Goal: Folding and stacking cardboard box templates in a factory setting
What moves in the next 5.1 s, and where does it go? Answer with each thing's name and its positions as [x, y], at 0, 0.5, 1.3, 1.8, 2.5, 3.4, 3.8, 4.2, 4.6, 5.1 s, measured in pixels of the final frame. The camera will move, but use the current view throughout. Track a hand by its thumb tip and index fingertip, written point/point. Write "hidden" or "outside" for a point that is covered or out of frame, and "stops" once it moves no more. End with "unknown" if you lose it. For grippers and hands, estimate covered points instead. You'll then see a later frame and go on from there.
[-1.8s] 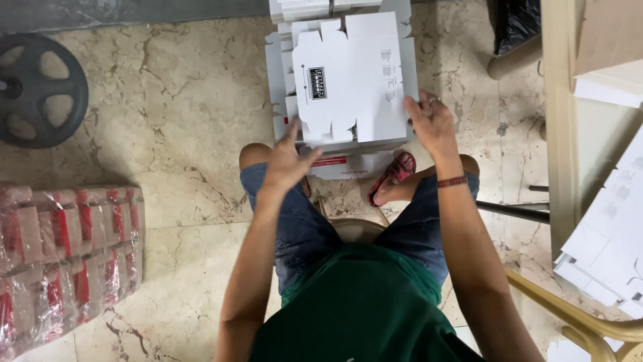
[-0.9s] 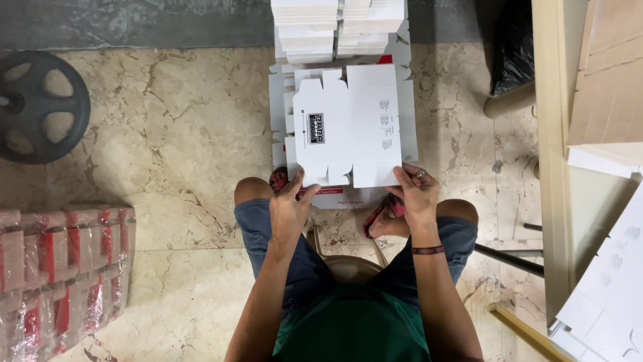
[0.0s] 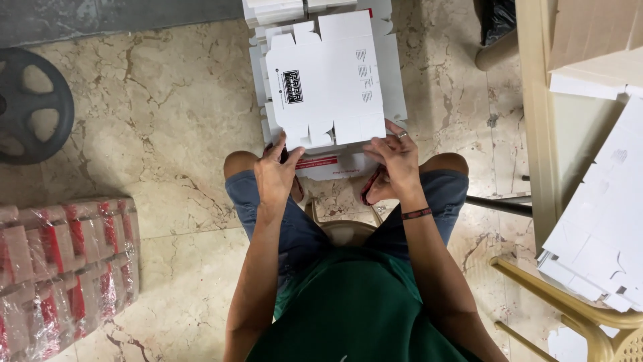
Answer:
bundle of white box templates: [603, 211] [603, 211] [603, 211] [603, 211] [603, 211] [603, 211] [603, 211] [608, 227] [598, 230] outside
left hand: [302, 151]/[283, 136] [303, 152]/[282, 135] [376, 9]/[341, 28] [380, 6]/[344, 20] [626, 114]/[634, 98] outside outside outside [532, 298]/[577, 285] [610, 290]/[620, 218]
right hand: [374, 140]/[384, 123] [374, 137]/[381, 122] [362, 148]/[385, 100] [362, 146]/[392, 101] outside outside outside outside outside outside

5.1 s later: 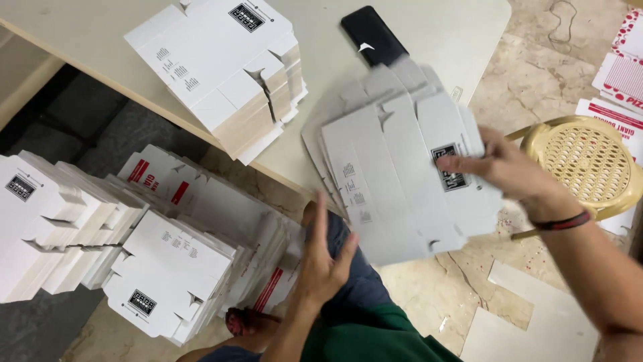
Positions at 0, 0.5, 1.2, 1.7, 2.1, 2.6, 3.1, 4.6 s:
bundle of white box templates: [404, 169] [348, 146] [386, 154] [387, 152] [391, 153] [393, 146] [392, 146] [392, 140]
small white paper scrap: [366, 46] [366, 46] [366, 46] [366, 46] [351, 45] [332, 61] stops
left hand: [353, 236]/[319, 191] [308, 168]/[252, 127] [326, 170]/[304, 137] stops
right hand: [439, 167]/[434, 155] [388, 146]/[374, 111] [462, 64]/[455, 37] [374, 66]/[379, 42] [359, 71]/[358, 47] [398, 49]/[400, 23] [375, 74]/[379, 41] [394, 172]/[405, 77]

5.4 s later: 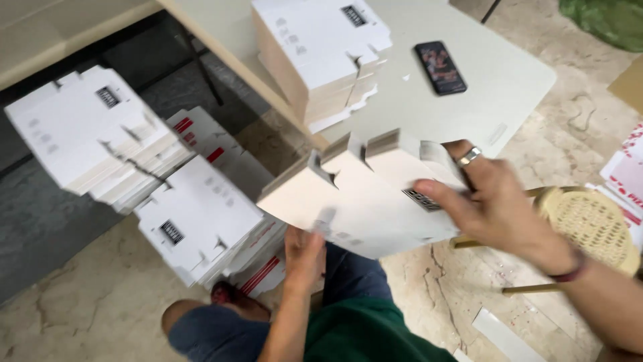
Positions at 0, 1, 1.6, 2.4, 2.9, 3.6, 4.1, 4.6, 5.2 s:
bundle of white box templates: [364, 196] [239, 350] [246, 350] outside outside outside outside outside outside
left hand: [321, 230]/[304, 210] [157, 342]/[120, 333] [161, 320]/[189, 329] outside outside outside outside outside outside
right hand: [420, 190]/[433, 181] [215, 334]/[231, 297] [209, 352]/[227, 315] [282, 347]/[258, 340] outside outside/[251, 358] [268, 360]/[242, 350] outside/[245, 353] [267, 358]/[242, 350]

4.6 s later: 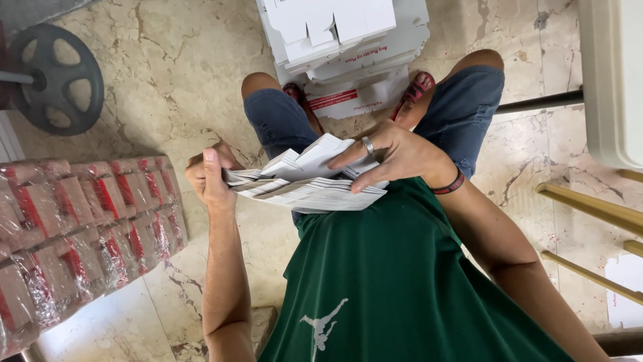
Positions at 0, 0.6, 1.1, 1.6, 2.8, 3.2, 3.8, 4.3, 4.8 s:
bundle of white box templates: [306, 181] [306, 178] [301, 176] [302, 176] [304, 174] [299, 178] [300, 166] [303, 157] [304, 159]
left hand: [207, 152]/[236, 178] [207, 150]/[237, 177] [209, 145]/[237, 174] [208, 147]/[236, 176] [210, 145]/[238, 173] [211, 146]/[236, 176] [218, 114]/[230, 159] [225, 107]/[238, 150] [221, 115]/[239, 156]
right hand: [350, 193]/[332, 168] [349, 185]/[330, 163] [342, 195]/[324, 166] [343, 186]/[324, 163] [342, 185]/[326, 163] [337, 164]/[321, 144] [343, 130]/[329, 121] [350, 137]/[332, 118] [343, 159]/[329, 126]

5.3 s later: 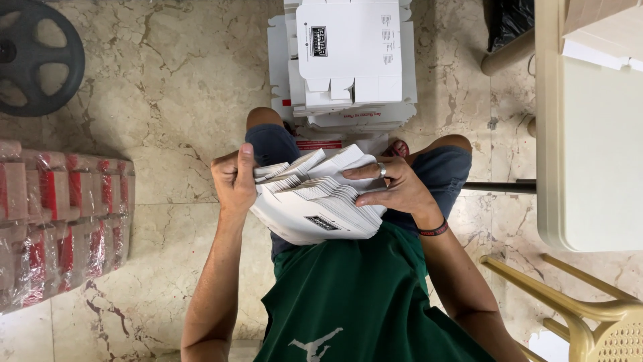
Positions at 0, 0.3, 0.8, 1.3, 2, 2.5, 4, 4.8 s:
right hand: [354, 204]/[346, 175] [351, 205]/[344, 177] [350, 191]/[344, 176] [354, 195]/[340, 179] [344, 213]/[337, 181] [344, 213]/[335, 183] [341, 198]/[329, 188] [339, 216]/[331, 188]

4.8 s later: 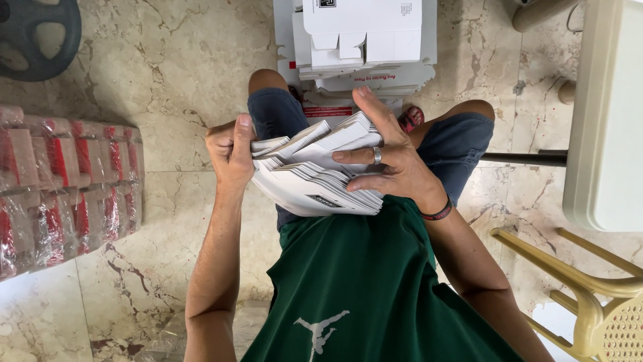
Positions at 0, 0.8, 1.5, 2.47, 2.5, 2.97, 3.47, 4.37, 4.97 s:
bundle of white box templates: [316, 169] [316, 170] [317, 170] [315, 171] [315, 171] [333, 167] [319, 166] [394, 66] outside
single white box template: hidden hidden hidden hidden hidden hidden [316, 239] outside outside
left hand: [241, 117]/[251, 151] [242, 118]/[253, 153] [243, 119]/[256, 151] [248, 117]/[260, 151] [249, 116]/[262, 150] [300, 158]/[275, 155] [291, 167]/[279, 154] [333, 70]/[336, 22] [599, 124]/[637, 92]
right hand: [343, 188]/[335, 158] [345, 167]/[342, 143] [339, 194]/[331, 160] [337, 167]/[330, 166] [335, 167]/[329, 169] [342, 195]/[348, 196] [368, 237]/[356, 231] outside outside

